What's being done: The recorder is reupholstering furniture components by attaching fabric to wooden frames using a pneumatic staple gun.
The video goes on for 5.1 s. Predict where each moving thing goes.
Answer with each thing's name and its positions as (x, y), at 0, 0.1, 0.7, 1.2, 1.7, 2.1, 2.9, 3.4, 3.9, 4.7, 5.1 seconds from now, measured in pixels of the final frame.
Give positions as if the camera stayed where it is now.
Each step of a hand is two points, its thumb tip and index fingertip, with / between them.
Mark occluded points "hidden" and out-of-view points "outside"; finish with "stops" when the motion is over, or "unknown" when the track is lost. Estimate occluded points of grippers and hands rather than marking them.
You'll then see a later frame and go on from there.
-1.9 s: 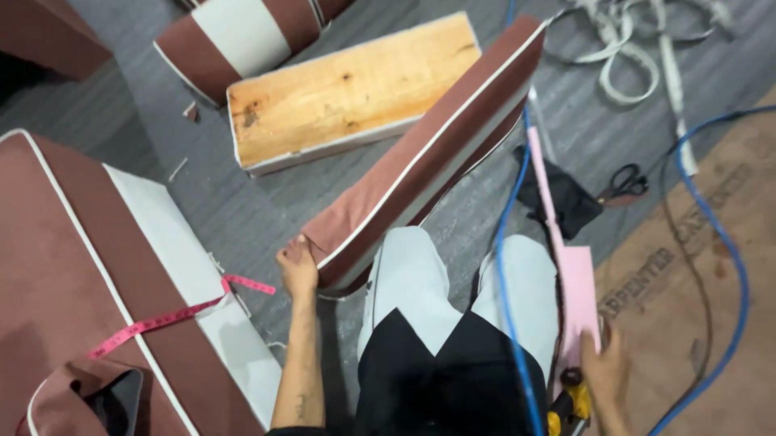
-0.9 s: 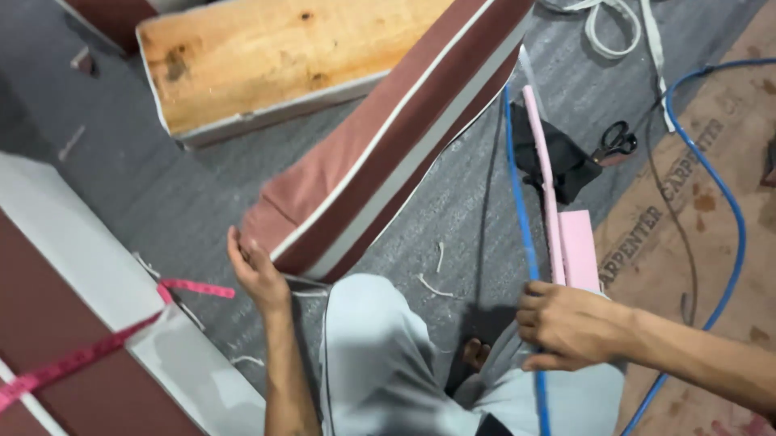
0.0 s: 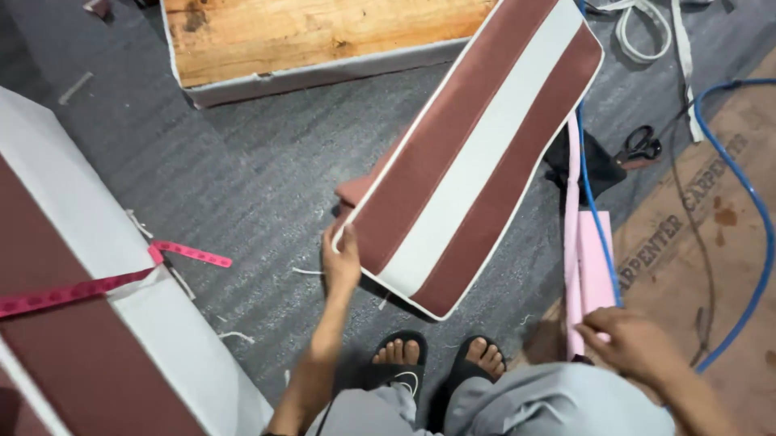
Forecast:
maroon and white striped upholstered panel: (473, 157) (477, 160) (483, 151) (485, 155) (479, 159) (488, 141) (495, 131) (489, 122) (500, 120) (507, 141) (511, 140)
blue air hose: (766, 230) (755, 220) (645, 295) stops
left hand: (348, 222)/(332, 219) (352, 227)/(339, 224) (358, 204)/(346, 200) (376, 190)/(352, 199) (329, 192)/(361, 202) (354, 170)/(365, 179) (381, 179)/(381, 166) (403, 177)/(387, 159) (400, 151)/(400, 144) (423, 161)/(411, 172) (417, 162)/(387, 179)
right hand: (580, 330)/(587, 323) (558, 326)/(560, 317) (473, 287)/(486, 258) (506, 216)/(502, 231) (510, 222)/(504, 233) (481, 225)/(475, 224) (391, 184)/(382, 150) (416, 156)/(407, 139) (407, 151)/(401, 133) (411, 146)/(413, 143) (441, 140)/(441, 140)

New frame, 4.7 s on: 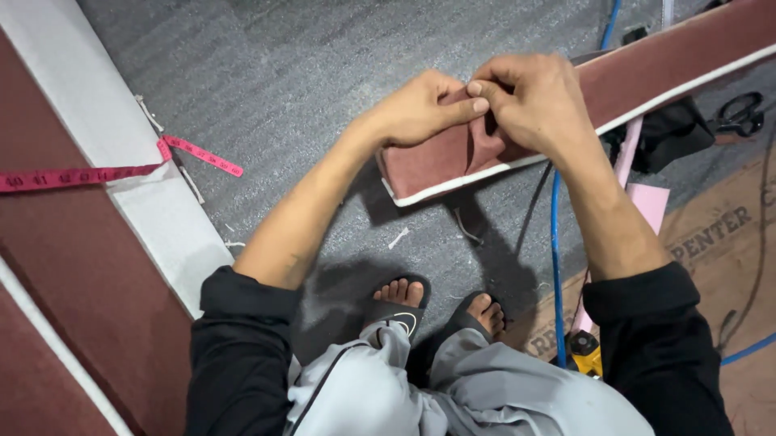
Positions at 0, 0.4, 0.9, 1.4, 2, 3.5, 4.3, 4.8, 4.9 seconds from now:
maroon and white striped upholstered panel: (600, 97) (601, 96) (592, 103) (611, 103) (583, 97) (544, 109) (555, 108) stops
yellow pneumatic staple gun: (586, 354) (586, 354) (631, 337) (685, 317) (539, 139) (552, 183) (441, 182) (418, 182) (422, 178)
blue air hose: (749, 351) (749, 351) (749, 351) outside outside (576, 226) outside outside outside
left hand: (485, 106)/(464, 116) (474, 104)/(433, 119) (460, 116)/(435, 133) (486, 133)/(458, 149) (495, 136)/(476, 143) (435, 170)/(428, 176) (437, 166)/(442, 165) stops
right hand: (474, 83)/(477, 79) (515, 82)/(513, 82) (611, 305)/(625, 296) (676, 330)/(705, 317) (544, 124)/(555, 155) (562, 199)/(561, 199) (477, 168)/(491, 193) (458, 165)/(479, 193) (461, 162)/(483, 190)

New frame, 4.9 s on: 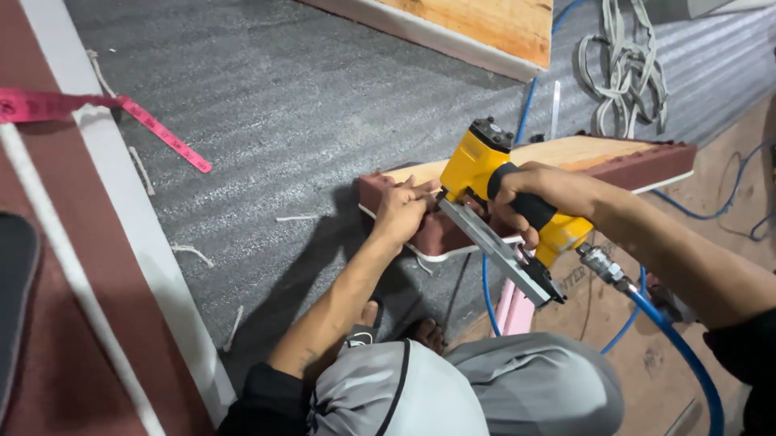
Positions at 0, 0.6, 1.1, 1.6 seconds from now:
maroon and white striped upholstered panel: (533, 172) (595, 162) (586, 176) (571, 180)
yellow pneumatic staple gun: (509, 203) (594, 293) (516, 323) (526, 355)
blue air hose: (685, 354) (681, 290) (601, 394) (602, 403)
left hand: (431, 201)/(438, 199) (441, 158)/(443, 155) (519, 165)/(481, 154) (480, 147)/(460, 155)
right hand: (505, 199)/(519, 221) (564, 298)/(577, 284) (496, 328)/(505, 306) (500, 289)/(508, 270)

